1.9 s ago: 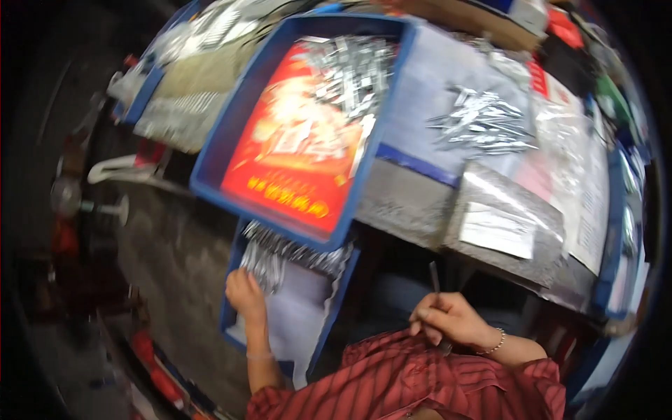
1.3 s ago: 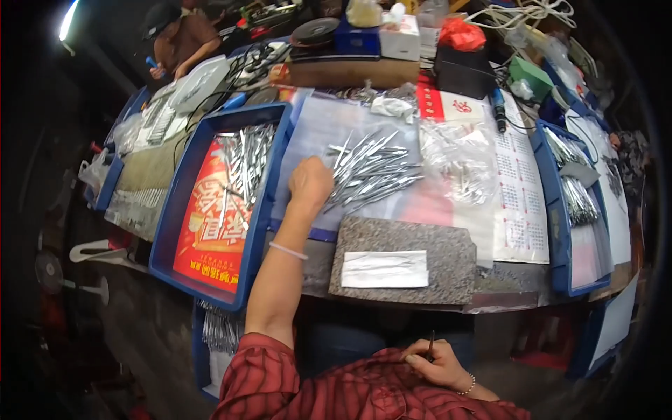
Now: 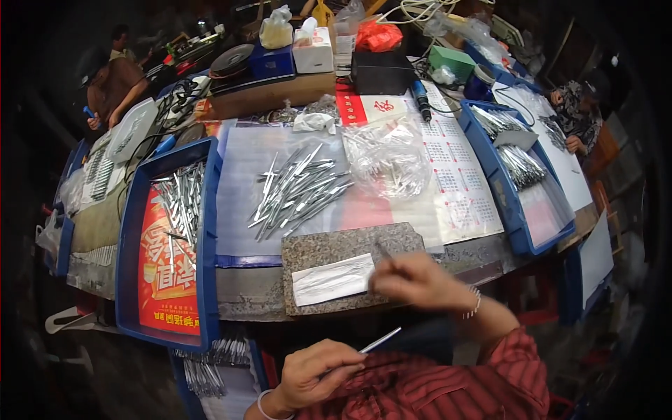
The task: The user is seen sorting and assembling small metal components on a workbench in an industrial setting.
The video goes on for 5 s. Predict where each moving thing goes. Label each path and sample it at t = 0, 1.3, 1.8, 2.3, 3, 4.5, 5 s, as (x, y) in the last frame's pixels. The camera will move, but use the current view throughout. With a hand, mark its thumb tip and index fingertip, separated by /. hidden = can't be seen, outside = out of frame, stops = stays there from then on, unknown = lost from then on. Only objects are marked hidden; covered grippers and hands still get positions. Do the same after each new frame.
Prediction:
small hammer with thin dark handle: (386, 257) (333, 345) (357, 311) (359, 310) (356, 317) (359, 332) (367, 323)
silver metal tweezers: (370, 348) hidden hidden hidden hidden (346, 343) (343, 359)
left hand: (356, 364)/(359, 352) (333, 344)/(332, 338) outside outside outside (351, 350)/(348, 333) (343, 353)/(348, 342)
right hand: (378, 278)/(377, 278) (352, 353)/(355, 343) (356, 338)/(356, 330) (362, 336)/(360, 327) (358, 342)/(356, 333) (353, 362)/(354, 353) (347, 357)/(346, 328)

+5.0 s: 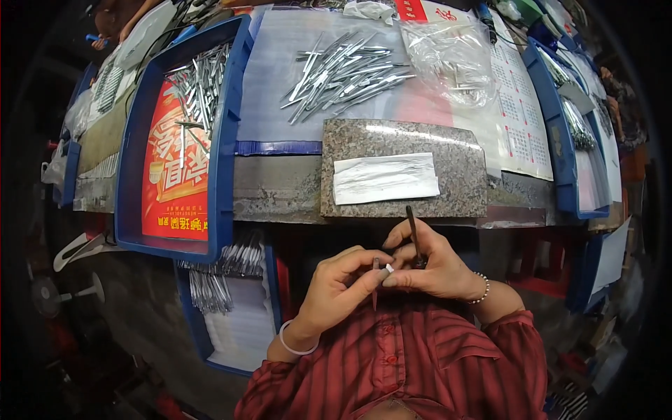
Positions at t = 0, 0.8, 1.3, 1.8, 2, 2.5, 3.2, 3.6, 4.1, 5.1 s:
small hammer with thin dark handle: (415, 239) (422, 291) (414, 303) (421, 314) (440, 308) (494, 202) (490, 235) (473, 229) (445, 215) (494, 217)
silver metal tweezers: (379, 281) (368, 276) (364, 266) (374, 273) (388, 264) (386, 192) (385, 193) (376, 193) stops
left hand: (381, 273)/(388, 260) (345, 263)/(354, 245) (343, 258)/(351, 242) (358, 265)/(364, 258) (375, 266)/(380, 256) (366, 204)/(371, 192) (364, 209)/(369, 194) (341, 213)/(344, 197) (337, 215)/(341, 199) (338, 201)/(336, 196)
right hand: (387, 279)/(389, 242) (392, 284)/(382, 266) (395, 288)/(380, 270) (402, 290)/(391, 279) (420, 277)/(412, 266) (478, 211)/(451, 183) (438, 223)/(442, 207) (404, 230)/(402, 198) (395, 204)/(389, 178) (493, 211)/(453, 212)

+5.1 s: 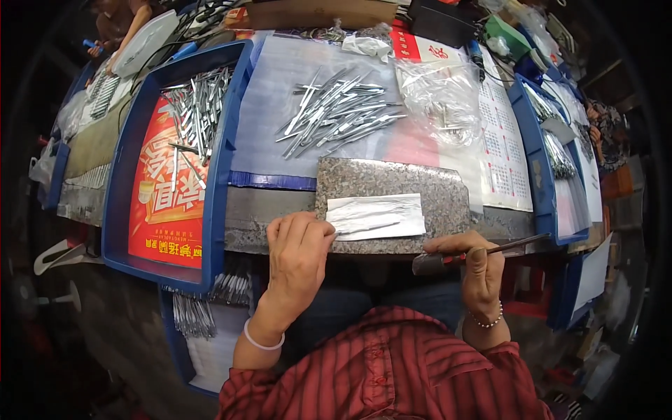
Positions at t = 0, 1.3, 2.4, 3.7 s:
small hammer with thin dark handle: (478, 253) (440, 229) (419, 219) (405, 262)
silver metal tweezers: (365, 229) (361, 229) (360, 229) (183, 330)
left hand: (330, 237)/(329, 232) (330, 243)/(332, 232) (328, 237)/(330, 232) (185, 340)/(184, 341)
right hand: (477, 248)/(439, 249) (402, 220)/(403, 216) (397, 216)/(398, 222) (377, 285)/(381, 290)

